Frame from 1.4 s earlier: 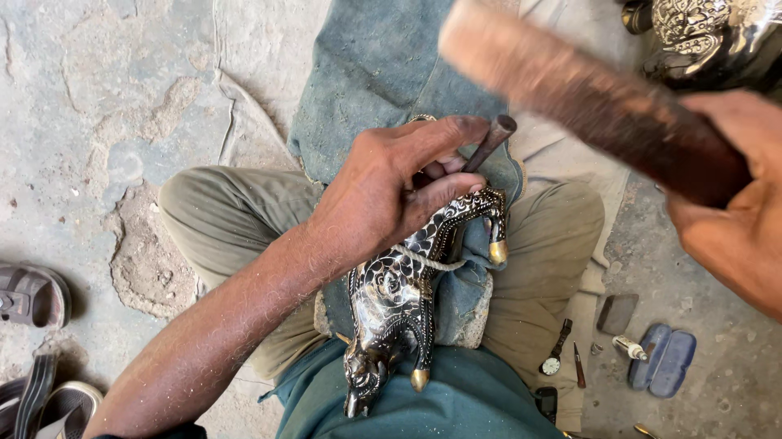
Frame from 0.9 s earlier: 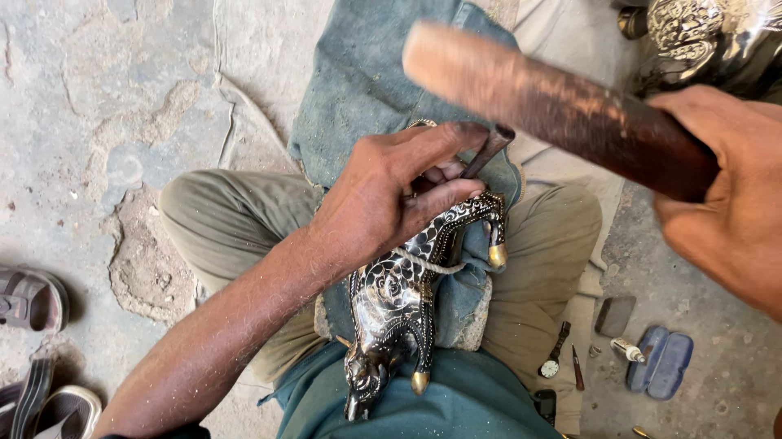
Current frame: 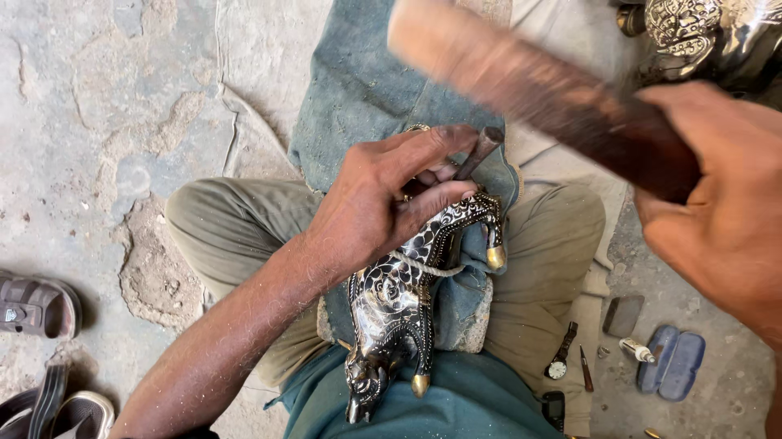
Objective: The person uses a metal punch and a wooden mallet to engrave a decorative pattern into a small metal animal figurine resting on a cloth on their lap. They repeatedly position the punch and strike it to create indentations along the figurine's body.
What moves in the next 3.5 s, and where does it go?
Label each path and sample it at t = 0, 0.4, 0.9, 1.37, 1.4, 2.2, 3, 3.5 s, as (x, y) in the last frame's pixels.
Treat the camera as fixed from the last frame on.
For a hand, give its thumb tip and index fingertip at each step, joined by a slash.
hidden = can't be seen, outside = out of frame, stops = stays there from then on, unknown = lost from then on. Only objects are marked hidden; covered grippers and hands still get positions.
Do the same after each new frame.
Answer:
metal punch: (475, 156) (480, 153) (483, 149) (479, 145) (482, 144) (497, 163) (488, 157) (471, 142)
wooden mallet stick: (547, 98) (735, 145) (764, 227) (773, 262) (774, 264) (760, 273) (738, 269) (751, 235)
left hand: (473, 196)/(477, 131) (473, 193)/(476, 127) (478, 186)/(482, 123) (482, 184)/(481, 116) (483, 185)/(483, 121) (488, 193)/(495, 141) (485, 188)/(476, 153) (481, 186)/(477, 145)
right hand: (632, 181)/(618, 115) (660, 174)/(682, 114) (725, 196)/(740, 165) (725, 203)/(742, 178) (726, 203)/(743, 178) (730, 232)/(747, 213) (706, 225)/(727, 211) (694, 231)/(713, 219)

